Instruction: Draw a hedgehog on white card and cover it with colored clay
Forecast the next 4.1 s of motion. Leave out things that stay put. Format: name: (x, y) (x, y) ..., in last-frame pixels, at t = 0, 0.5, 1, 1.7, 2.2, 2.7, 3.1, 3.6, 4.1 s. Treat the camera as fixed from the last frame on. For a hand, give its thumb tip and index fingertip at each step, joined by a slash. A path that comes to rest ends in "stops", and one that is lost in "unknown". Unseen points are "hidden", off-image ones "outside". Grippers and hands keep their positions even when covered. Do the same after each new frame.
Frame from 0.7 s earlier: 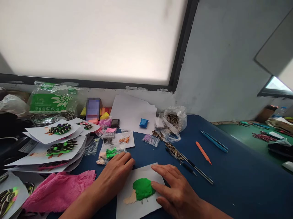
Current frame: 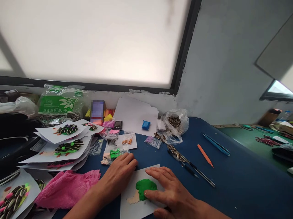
green clay in clear wrapper: (115, 154) (115, 154) (115, 154) (117, 152) (119, 151) (125, 146) (126, 145) (128, 145) hidden
black clay in clear wrapper: (112, 141) (112, 141) (112, 141) (112, 141) (112, 141) (112, 141) (112, 139) (112, 135) (129, 153)
left hand: (133, 164)/(134, 172) (134, 164)/(135, 171) (133, 163)/(135, 169) (119, 157)/(125, 150) (116, 152)/(118, 146) (121, 158)/(124, 147) (114, 153)/(121, 150) (112, 153)/(118, 149) (123, 141)/(133, 146)
right hand: (151, 215)/(143, 194) outside/(138, 192) (152, 192)/(146, 177) (149, 161)/(146, 153) (147, 167)/(146, 154) (131, 165)/(126, 156) (117, 149)/(113, 144) (123, 144)/(116, 141) (133, 154)/(137, 155)

